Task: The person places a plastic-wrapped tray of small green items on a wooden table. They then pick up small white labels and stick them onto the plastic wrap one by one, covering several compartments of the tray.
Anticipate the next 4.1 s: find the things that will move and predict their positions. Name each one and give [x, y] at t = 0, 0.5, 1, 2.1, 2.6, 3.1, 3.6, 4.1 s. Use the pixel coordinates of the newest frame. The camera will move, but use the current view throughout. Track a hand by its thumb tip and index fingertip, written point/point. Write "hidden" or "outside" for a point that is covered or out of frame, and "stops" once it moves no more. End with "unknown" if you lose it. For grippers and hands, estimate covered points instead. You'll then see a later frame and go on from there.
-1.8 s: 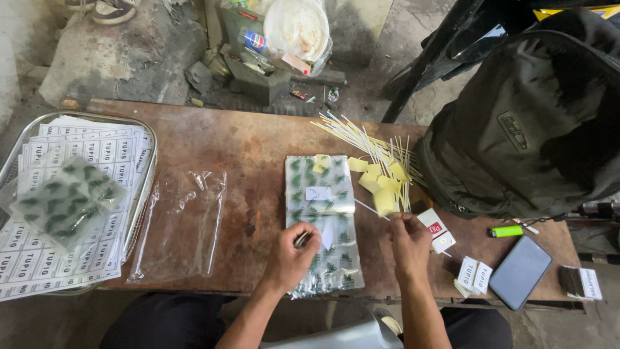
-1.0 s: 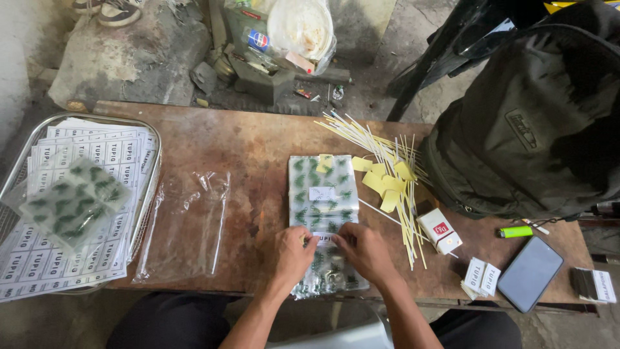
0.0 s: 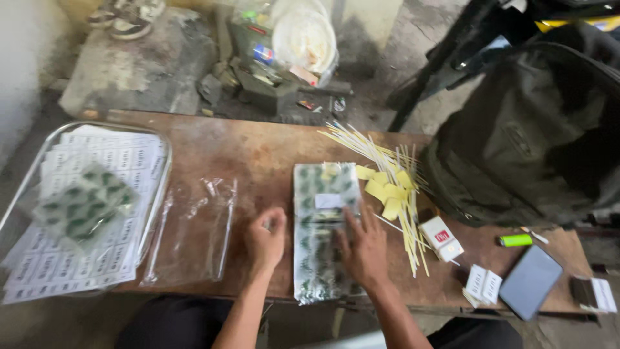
bunch of small white TUPIG labels: hidden [285, 229] [284, 228] [321, 250] [326, 253] [333, 260] [320, 246] [321, 248]
left hand: [286, 211]/[283, 208] [295, 226]/[292, 223] [296, 226]/[288, 219] [340, 253]/[338, 250] [343, 257]/[338, 255] [350, 263]/[346, 259] [328, 246]/[321, 236] [322, 256]/[314, 246]
right hand: [340, 228]/[348, 204] [351, 233]/[361, 206] [351, 233]/[360, 206] [349, 256]/[345, 249] [351, 260]/[350, 260] [355, 261]/[352, 261] [357, 252]/[357, 254] [337, 266]/[340, 256]

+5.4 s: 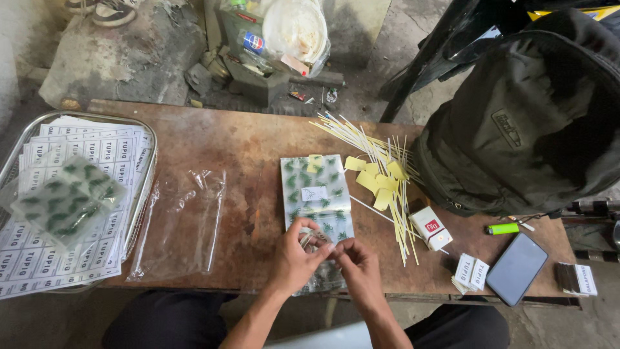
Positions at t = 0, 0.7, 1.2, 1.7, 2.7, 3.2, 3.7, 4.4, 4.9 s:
bunch of small white TUPIG labels: [308, 238] [300, 240] [301, 243] [298, 240] [290, 235] [317, 243] [315, 239] [315, 249] [324, 259]
white TUPIG sticker: hidden hidden hidden hidden hidden hidden [325, 239] [321, 249] [335, 256]
left hand: [334, 246]/[319, 230] [314, 231]/[311, 233] [320, 241]/[308, 244] [312, 240]/[304, 243] [295, 223]/[301, 214] [329, 240]/[331, 245] [325, 239]/[318, 234] [336, 250]/[332, 246] [342, 255]/[336, 252]
right hand: [335, 252]/[335, 254] [392, 221]/[387, 224] [334, 248]/[337, 248] [327, 236]/[332, 234] [324, 242]/[322, 230] [332, 240]/[331, 235] [337, 242]/[336, 240] [342, 257]/[338, 256] [343, 255]/[340, 256]

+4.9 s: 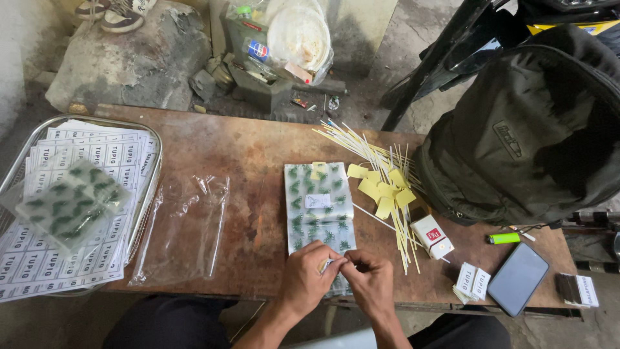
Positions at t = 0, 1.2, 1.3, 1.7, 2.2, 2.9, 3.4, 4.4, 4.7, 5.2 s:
bunch of small white TUPIG labels: [325, 265] [324, 261] [324, 260] hidden hidden [270, 240] [304, 241] [280, 225] [308, 243] [318, 263]
white TUPIG sticker: [336, 262] hidden hidden [318, 246] [317, 243] hidden hidden hidden hidden hidden
white TUPIG sticker: hidden hidden hidden hidden hidden hidden hidden hidden [316, 242] [327, 261]
left hand: [344, 261]/[338, 258] [334, 254]/[328, 254] [337, 255]/[330, 255] [313, 245]/[304, 248] [313, 249]/[304, 249] [275, 221]/[277, 206] [310, 237]/[315, 232] [290, 227]/[293, 225] [320, 247]/[321, 247] [337, 267]/[332, 260]
right hand: [345, 261]/[341, 261] [345, 272]/[348, 265] [339, 265]/[340, 258] [329, 249]/[331, 250] [329, 242]/[338, 241] [334, 252]/[345, 222] [322, 261]/[331, 232] [373, 165]/[380, 154] [335, 241]/[326, 239] [342, 266]/[338, 266]

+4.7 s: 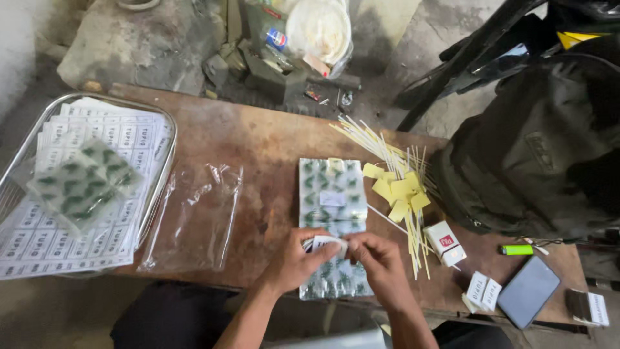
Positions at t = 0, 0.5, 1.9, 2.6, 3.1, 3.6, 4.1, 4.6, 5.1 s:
bunch of small white TUPIG labels: [324, 245] [332, 266] [335, 266] hidden hidden hidden hidden hidden [302, 243]
white TUPIG sticker: [331, 245] [341, 265] [343, 267] hidden hidden [334, 252] [329, 249] hidden hidden
left hand: [336, 251]/[335, 251] [352, 272]/[347, 264] [356, 278]/[349, 261] [354, 266]/[347, 265] [352, 260]/[348, 260] [328, 249]/[317, 251] [320, 256]/[314, 246] [279, 205]/[274, 192] [313, 232]/[317, 226]
right hand: [350, 245]/[342, 243] [355, 271]/[350, 270] [358, 281]/[357, 285] [355, 272]/[358, 278] [361, 277]/[365, 269] [346, 252]/[349, 252] [338, 245]/[350, 242] [326, 268]/[332, 270] [340, 259]/[337, 247]

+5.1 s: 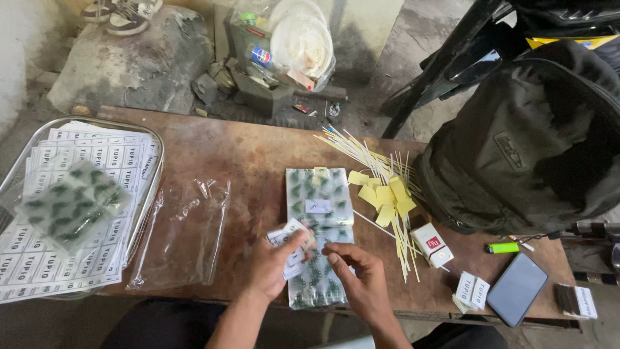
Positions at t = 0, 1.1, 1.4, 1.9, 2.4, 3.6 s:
bunch of small white TUPIG labels: [292, 246] [320, 266] [324, 271] [310, 253] [312, 253] hidden
white TUPIG sticker: hidden [329, 265] [333, 269] [332, 254] [341, 251] [318, 246]
yellow sticker backing paper: hidden hidden hidden hidden [359, 246] [389, 206]
left hand: [302, 235]/[306, 229] [338, 271]/[334, 269] [342, 274]/[338, 271] [337, 260]/[328, 241] [330, 248]/[327, 254] [314, 256]/[306, 252]
right hand: [329, 259]/[326, 248] [343, 273]/[340, 271] [345, 271]/[342, 272] [345, 270]/[346, 273] [374, 248]/[372, 248] [329, 243]/[341, 243]

